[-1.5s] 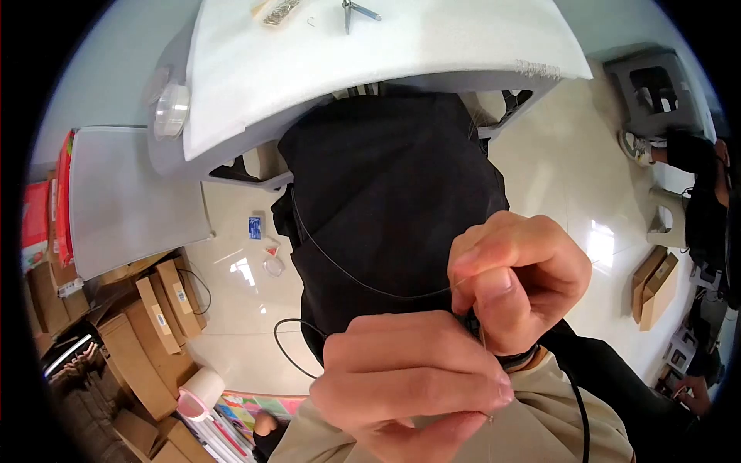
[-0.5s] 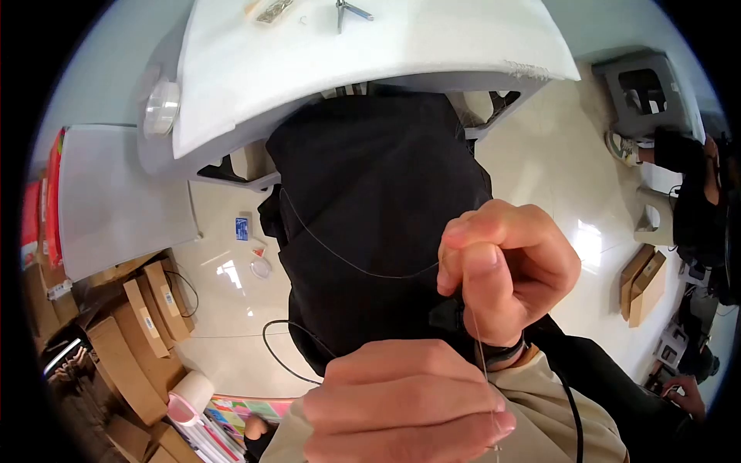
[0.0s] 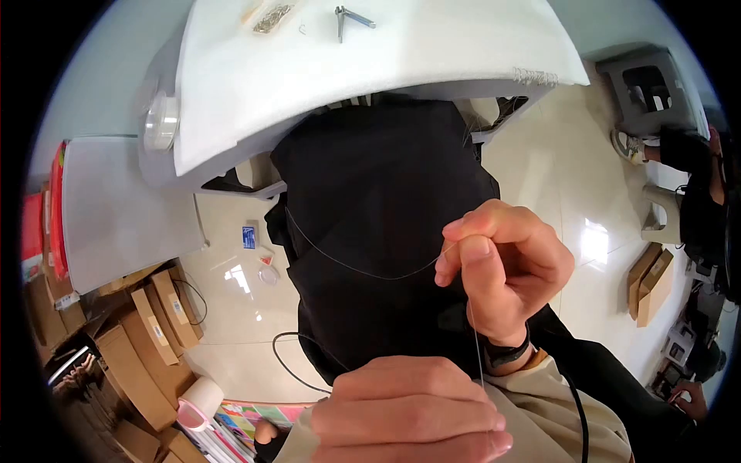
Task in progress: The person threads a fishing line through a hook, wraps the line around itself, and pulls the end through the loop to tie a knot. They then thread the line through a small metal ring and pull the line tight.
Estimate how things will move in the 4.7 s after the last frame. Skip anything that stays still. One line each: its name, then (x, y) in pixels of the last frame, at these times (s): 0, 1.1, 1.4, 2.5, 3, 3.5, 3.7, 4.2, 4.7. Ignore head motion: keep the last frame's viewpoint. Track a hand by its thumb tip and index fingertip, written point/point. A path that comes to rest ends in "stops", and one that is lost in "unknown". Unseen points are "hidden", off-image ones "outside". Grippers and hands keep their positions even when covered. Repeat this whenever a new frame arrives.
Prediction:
clear fishing line: (417, 272) (437, 279) (445, 375) hidden (486, 396) (502, 403) (515, 384) (525, 412) (535, 440)
small metal fishing hook: hidden hidden hidden (501, 431) (508, 405) hidden hidden hidden outside
left hand: outside/(490, 431) (520, 439)/(514, 431) (419, 445)/(407, 433) (442, 387)/(438, 377) (473, 406)/(473, 394) outside/(466, 462) (510, 462)/(505, 443) outside (555, 456)/(532, 459)
right hand: (461, 235)/(460, 227) (474, 232)/(471, 233) (467, 396)/(494, 364) (496, 430)/(513, 397) (486, 373)/(498, 351) (476, 377)/(511, 333) (483, 343)/(533, 330) (590, 459)/(556, 458) (570, 413)/(524, 369)

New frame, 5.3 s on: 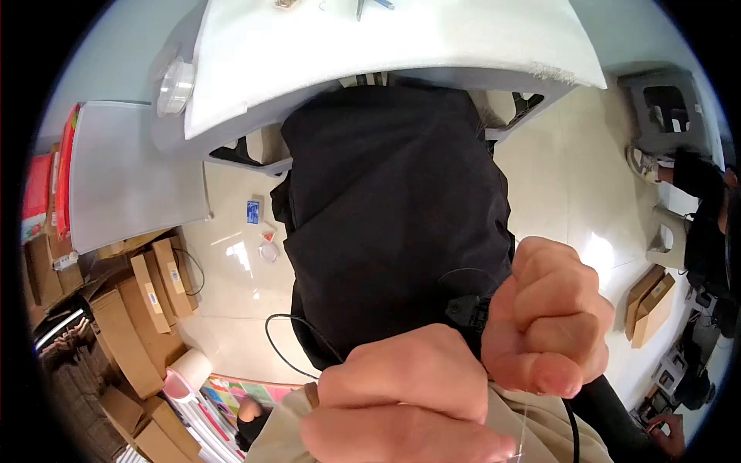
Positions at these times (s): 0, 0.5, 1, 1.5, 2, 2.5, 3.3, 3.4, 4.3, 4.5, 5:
clear fishing line: (523, 428) (525, 378) (531, 383) (536, 387) (510, 336) (475, 277) (475, 225) (470, 220) (491, 200) (481, 175) (447, 126)
small metal fishing hook: (515, 456) (514, 448) (513, 441) (512, 435) (510, 454) hidden hidden hidden hidden hidden hidden
left hand: outside/(499, 443) outside unknown
right hand: (561, 417)/(526, 334) (556, 384)/(527, 303) unknown

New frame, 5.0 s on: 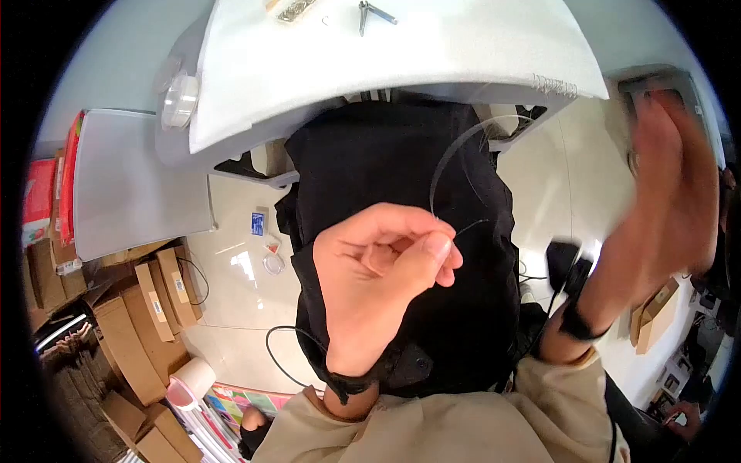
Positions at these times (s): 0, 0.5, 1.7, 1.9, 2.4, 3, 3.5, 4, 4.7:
clear fishing line: (452, 150) (488, 214) (463, 220) (476, 173) (486, 183) (449, 195) (441, 198) (502, 201) (468, 205)
small metal fishing hook: hidden hidden hidden hidden (490, 244) (502, 291) (477, 267) (505, 272) (433, 239)
left hand: (442, 243)/(443, 231) (461, 246)/(465, 232) (429, 229)/(431, 212) (429, 231)/(434, 201) (435, 256)/(445, 205) (442, 270)/(426, 252) (400, 254)/(381, 223) (491, 275)/(474, 228) (434, 241)/(425, 225)
right hand: (590, 115)/(617, 79) (497, 247)/(510, 243) (476, 233)/(479, 219) (469, 228)/(474, 213) (494, 222)/(493, 210) (491, 254)/(482, 249) (469, 237)/(463, 229) (502, 236)/(494, 223) (499, 237)/(491, 231)

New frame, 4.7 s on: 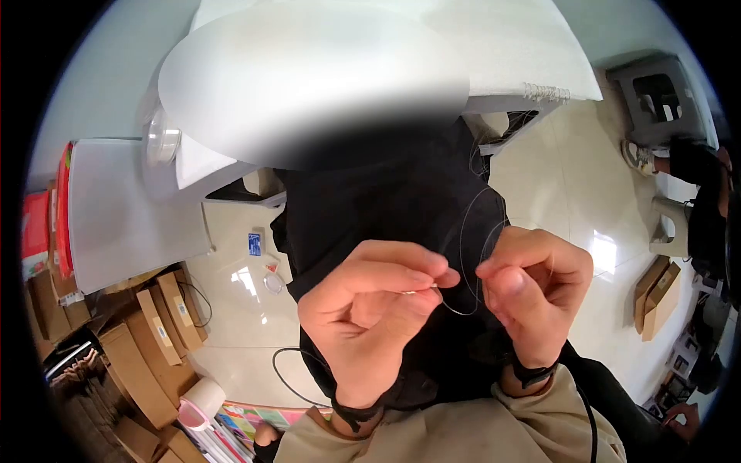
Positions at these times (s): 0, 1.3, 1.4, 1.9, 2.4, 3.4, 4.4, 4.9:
clear fishing line: (461, 249) (427, 316) (434, 327) (416, 275) (431, 322) (432, 279) (441, 234) (460, 264)
small metal fishing hook: (426, 289) (362, 316) (357, 318) (357, 293) (381, 325) (368, 322) hidden hidden
left hand: (428, 292)/(418, 275) (367, 319)/(365, 284) (378, 320)/(375, 288) (364, 286)/(362, 263) (397, 318)/(399, 301) (426, 349)/(401, 265) (405, 284)/(391, 238) (377, 277)/(390, 230)
right hand: (493, 278)/(486, 271) (464, 274)/(473, 277) (461, 294)/(485, 299) (434, 339)/(476, 316) (434, 303)/(483, 271) (444, 284)/(486, 261) (462, 294)/(473, 249) (418, 292)/(424, 282)

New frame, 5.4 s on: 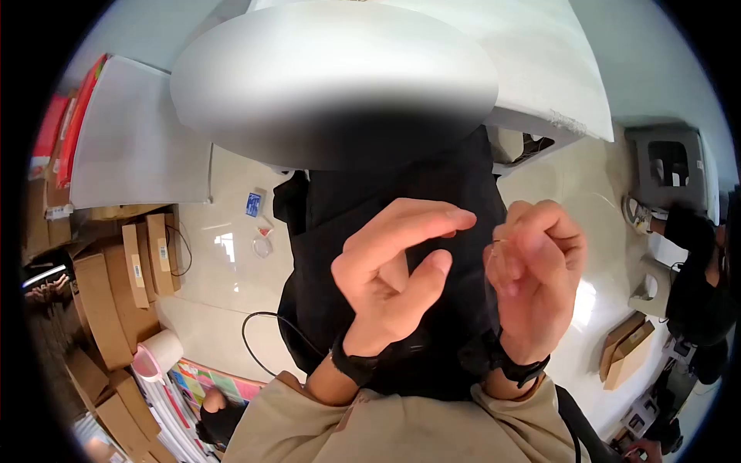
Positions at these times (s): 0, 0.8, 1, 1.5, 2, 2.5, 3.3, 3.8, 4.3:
clear fishing line: (496, 243) (456, 264) (469, 250) (453, 250) (478, 243) (460, 233) (456, 185) (457, 209) (466, 220)
left hand: (446, 268)/(449, 214) (416, 261)/(425, 250) (436, 251)/(445, 235) (439, 254)/(445, 240) (455, 260)/(459, 246) (448, 249)/(450, 240) (440, 228)/(451, 222) (437, 223)/(447, 210) (438, 242)/(457, 220)
right hand: (521, 237)/(517, 239) (490, 245)/(490, 239) (490, 240)/(496, 228) (463, 262)/(472, 254) (475, 248)/(478, 232) (467, 238)/(469, 218) (469, 251)/(481, 243) (473, 229)/(473, 217) (456, 251)/(480, 230)

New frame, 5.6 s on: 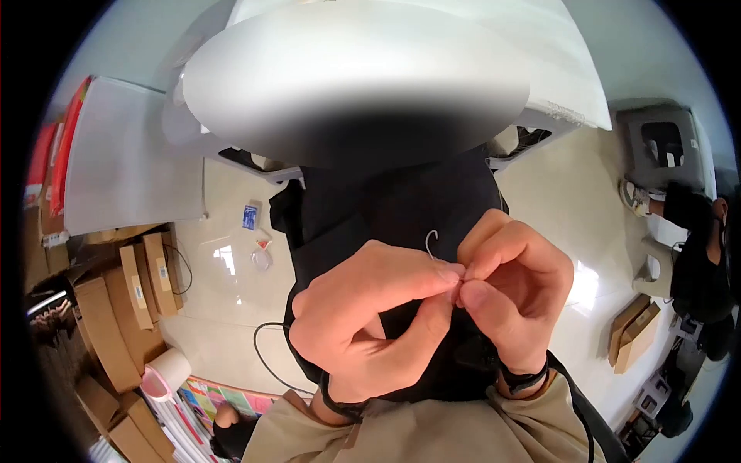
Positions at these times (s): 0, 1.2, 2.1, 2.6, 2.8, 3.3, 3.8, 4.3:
clear fishing line: (461, 279) (461, 316) (461, 339) (480, 236) (471, 250) (458, 417) hidden hidden
small metal fishing hook: (431, 241) (483, 300) hidden hidden hidden (492, 377) hidden hidden
left hand: (435, 284)/(441, 270) (319, 418)/(322, 357) (402, 334)/(402, 284) (445, 326)/(449, 328) (454, 317)/(444, 318) (438, 392)/(434, 376) (442, 416)/(452, 406) outside
right hand: (463, 289)/(473, 282) (561, 250)/(528, 272) (585, 224)/(563, 261) (485, 186)/(467, 221) (476, 187)/(458, 227) (532, 249)/(493, 288) (579, 323)/(533, 345) (622, 420)/(579, 430)

